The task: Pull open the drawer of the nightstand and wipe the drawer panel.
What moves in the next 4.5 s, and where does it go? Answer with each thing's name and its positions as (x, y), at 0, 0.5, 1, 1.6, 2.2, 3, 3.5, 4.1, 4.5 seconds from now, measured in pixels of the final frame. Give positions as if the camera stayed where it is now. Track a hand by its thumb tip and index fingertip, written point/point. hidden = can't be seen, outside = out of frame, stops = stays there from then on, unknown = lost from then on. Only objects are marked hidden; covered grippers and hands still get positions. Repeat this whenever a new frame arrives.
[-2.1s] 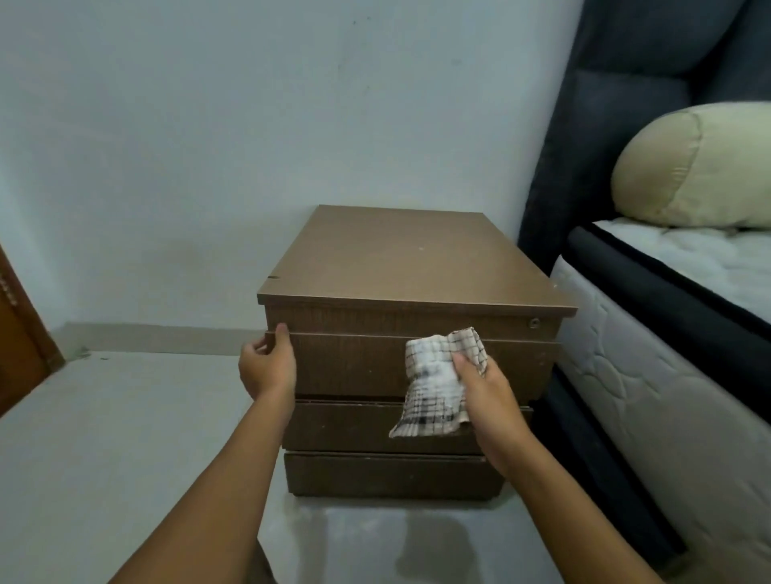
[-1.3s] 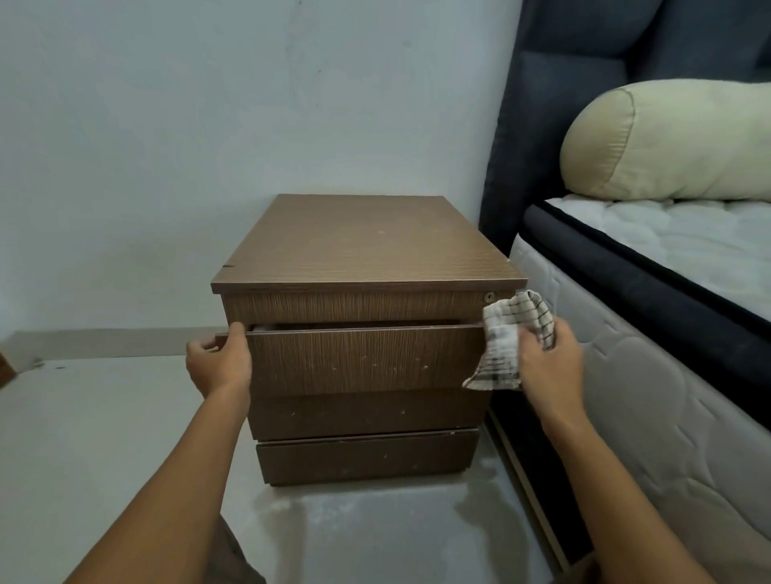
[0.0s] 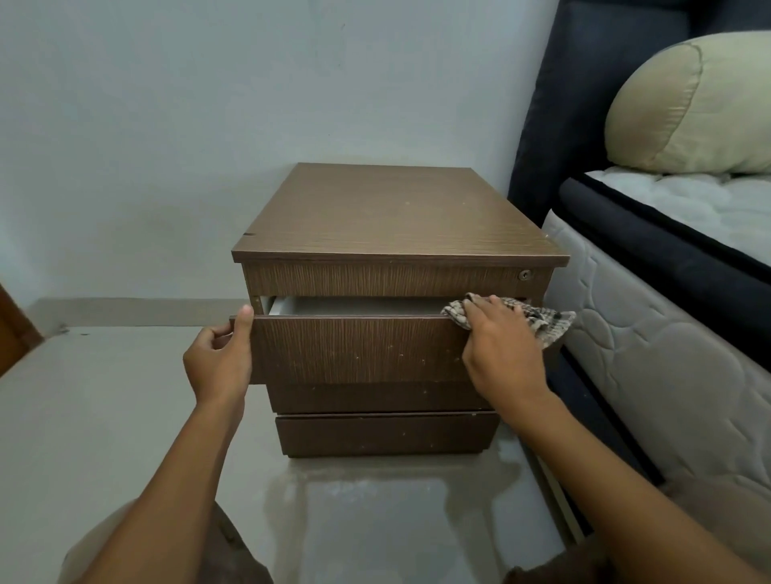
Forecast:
checkered cloth: (512, 315) (381, 316) (264, 314) (230, 346) (309, 332) (368, 254) (240, 254) (304, 350) (402, 382)
brown wooden drawer: (398, 349) (409, 349) (400, 350) (401, 350) (414, 347) (404, 337) (403, 336) (406, 335) (395, 324)
left hand: (243, 306)/(244, 325) (193, 316)/(240, 323) (140, 320)/(211, 336) (142, 325)/(202, 342) (235, 327)/(237, 324) (236, 317)/(238, 315) (234, 330)/(249, 325) (244, 323)/(242, 320) (252, 308)/(244, 308)
right hand: (481, 331)/(470, 298) (343, 331)/(336, 291) (233, 340)/(211, 318) (253, 363)/(217, 345) (343, 313)/(330, 287) (343, 278)/(372, 244) (240, 286)/(245, 245) (318, 328)/(312, 317) (416, 365)/(408, 359)

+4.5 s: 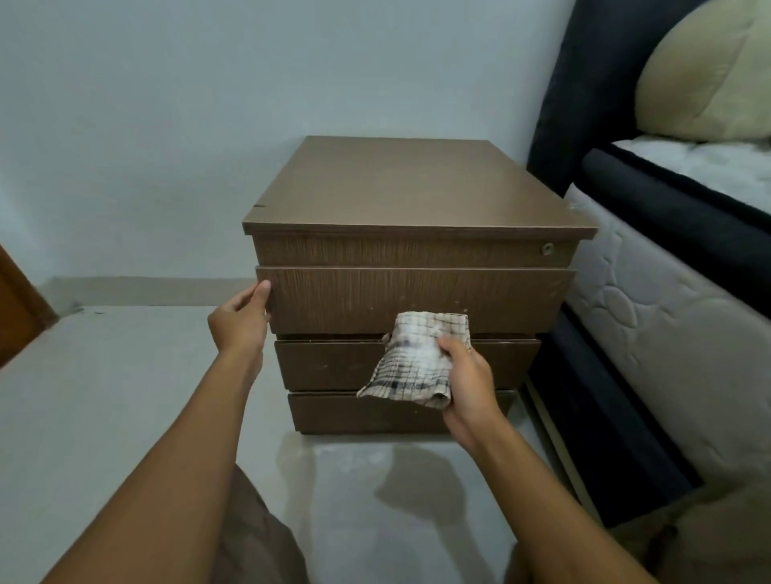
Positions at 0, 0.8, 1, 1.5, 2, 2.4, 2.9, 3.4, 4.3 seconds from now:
checkered cloth: (419, 359) (570, 302) (557, 289) (511, 299) (434, 299) (368, 299) (291, 309) (277, 368) (313, 406)
left hand: (265, 282)/(256, 283) (268, 285)/(258, 285) (267, 282)/(259, 281) (262, 284)/(260, 281) (261, 286)/(265, 285) (250, 283)/(265, 288) (227, 262)/(267, 289) (230, 256)/(262, 286) (264, 298)/(271, 309)
right hand: (434, 342)/(425, 335) (568, 302)/(590, 292) (536, 299)/(574, 281) (469, 308)/(509, 288) (393, 312)/(431, 287) (330, 317)/(359, 285) (265, 341)/(271, 301) (298, 358)/(294, 342) (328, 380)/(317, 379)

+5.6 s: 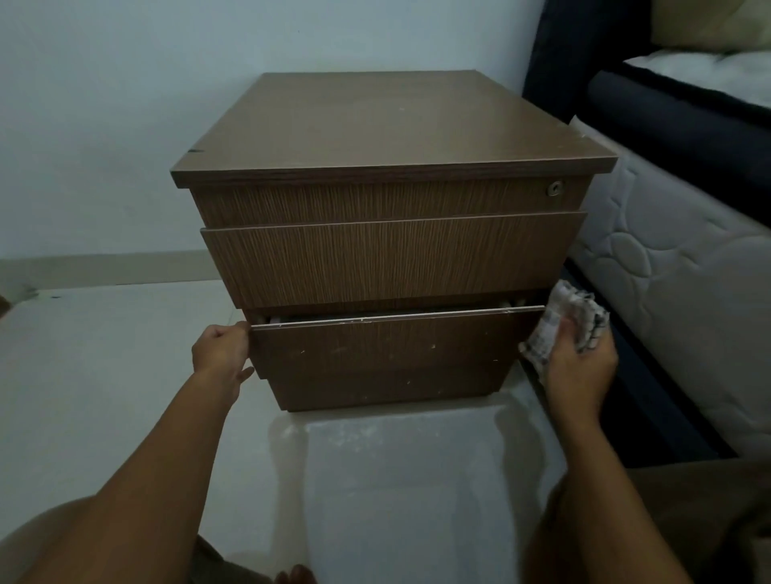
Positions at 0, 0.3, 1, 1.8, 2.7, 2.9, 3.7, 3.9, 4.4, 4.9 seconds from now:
checkered cloth: (566, 323) (569, 297) (505, 321) (363, 326) (166, 338) (230, 312) (377, 384) (413, 394) (527, 375) (524, 312)
brown wooden drawer: (398, 344) (397, 348) (393, 349) (408, 348) (404, 345) (409, 342) (398, 346) (393, 346) (388, 334) (383, 334)
left hand: (244, 324)/(243, 327) (244, 329)/(243, 330) (226, 331)/(236, 333) (233, 341)/(244, 335) (227, 389)/(238, 394) (243, 386)/(260, 376) (245, 334)/(247, 340) (248, 327)/(249, 340) (254, 325)/(247, 323) (255, 333)/(243, 323)
right hand: (569, 316)/(576, 301) (570, 315)/(571, 286) (474, 335)/(467, 305) (333, 351)/(327, 316) (176, 345)/(160, 332) (236, 333)/(231, 292) (385, 373)/(382, 352) (433, 387)/(431, 371) (541, 370)/(547, 362) (518, 305)/(547, 291)

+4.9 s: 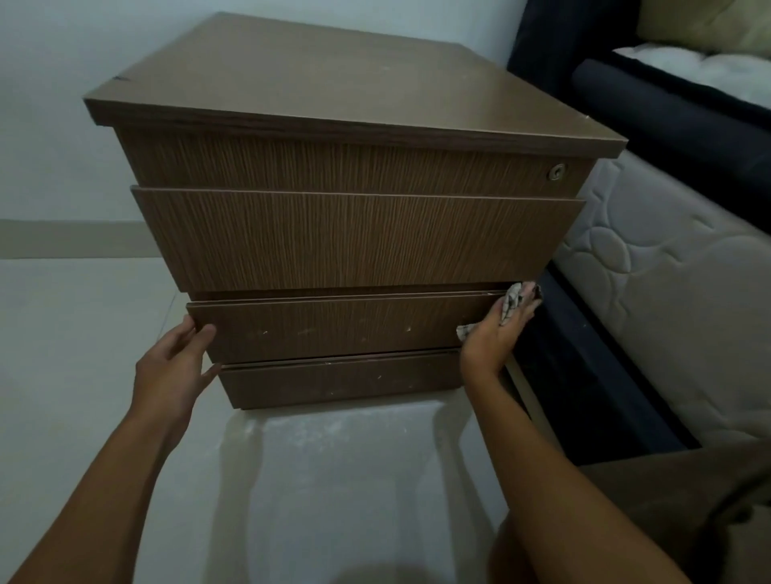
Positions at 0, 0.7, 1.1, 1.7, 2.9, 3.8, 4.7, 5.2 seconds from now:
checkered cloth: (508, 306) (476, 310) (434, 312) (309, 332) (230, 366) (382, 411) (439, 357) (420, 408)
left hand: (205, 323)/(189, 310) (201, 324)/(194, 310) (201, 325)/(194, 312) (186, 319)/(203, 313) (157, 324)/(196, 310) (233, 363)/(228, 367) (233, 377)/(238, 370) (229, 374)/(231, 369)
right hand: (503, 298)/(533, 284) (438, 317)/(473, 286) (394, 320)/(431, 293) (268, 347)/(302, 310) (227, 361)/(262, 333) (382, 403)/(377, 389) (448, 355)/(447, 345) (430, 395)/(424, 381)

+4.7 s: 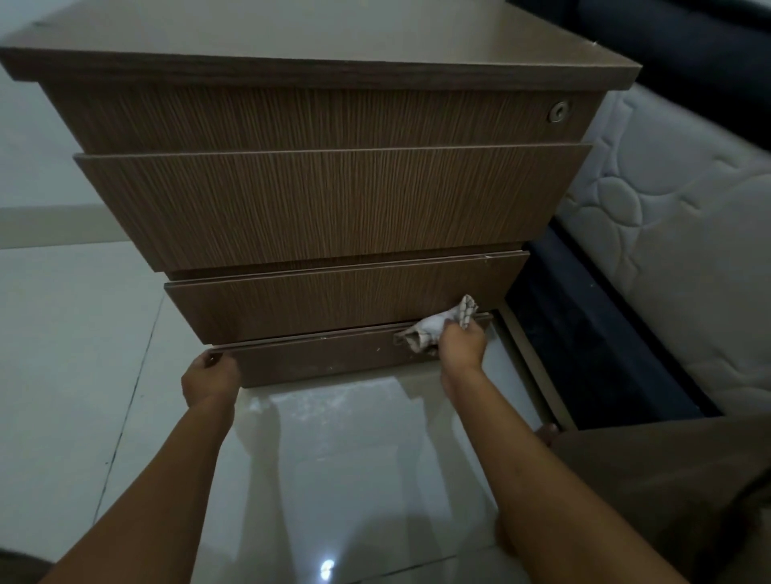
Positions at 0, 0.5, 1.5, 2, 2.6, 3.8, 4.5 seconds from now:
checkered cloth: (438, 326) (419, 379) (495, 327) (431, 351) (334, 363) (236, 373) (351, 418)
brown wooden drawer: (355, 352) (355, 351) (364, 377) (360, 379) (366, 377) (367, 373) (364, 367)
left hand: (226, 357)/(232, 349) (222, 354)/(225, 348) (220, 372)/(212, 376) (204, 384)/(215, 381) (188, 394)/(213, 381) (186, 424)/(217, 394) (214, 376)/(219, 377)
right hand: (447, 324)/(446, 313) (429, 366)/(423, 352) (500, 352)/(504, 320) (409, 375)/(402, 340) (310, 395)/(300, 352) (227, 407)/(190, 373) (353, 405)/(350, 398)

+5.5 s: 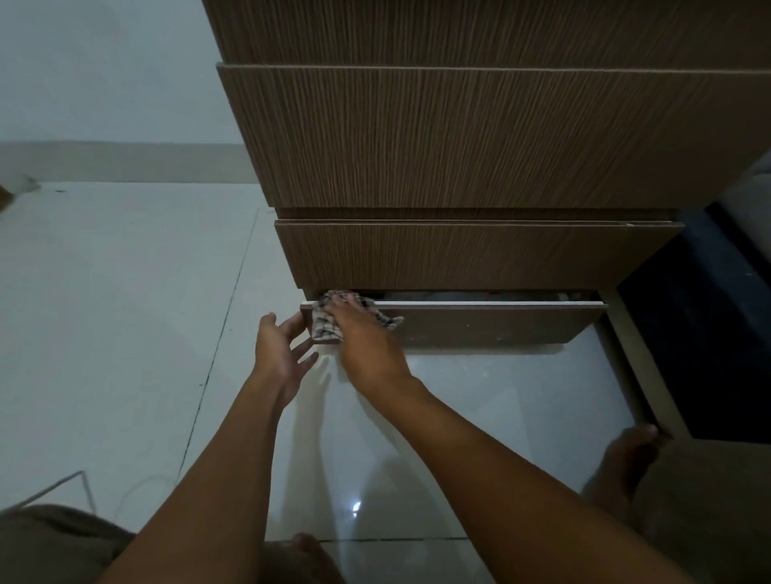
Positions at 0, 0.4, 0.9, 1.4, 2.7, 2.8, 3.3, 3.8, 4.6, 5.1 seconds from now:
checkered cloth: (345, 313) (333, 313) (485, 374) (580, 349) (465, 319) (453, 320) (378, 323) (324, 326) (350, 344) (308, 354)
brown wooden drawer: (451, 325) (451, 325) (447, 324) (447, 315) stops
left hand: (277, 318)/(313, 314) (271, 328)/(310, 315) (312, 302)/(308, 313) (315, 295)/(310, 298) (314, 294)/(304, 306) (313, 294)/(304, 306) (304, 293)/(304, 299) (287, 284)/(304, 298) (284, 289)/(309, 301) (280, 284)/(307, 297)
right hand: (347, 332)/(329, 294) (336, 332)/(325, 293) (505, 367)/(503, 353) (597, 346)/(602, 338) (448, 304)/(473, 315) (436, 307)/(463, 315) (372, 310)/(391, 316) (315, 314)/(331, 315) (350, 346)/(353, 343) (314, 351)/(312, 346)

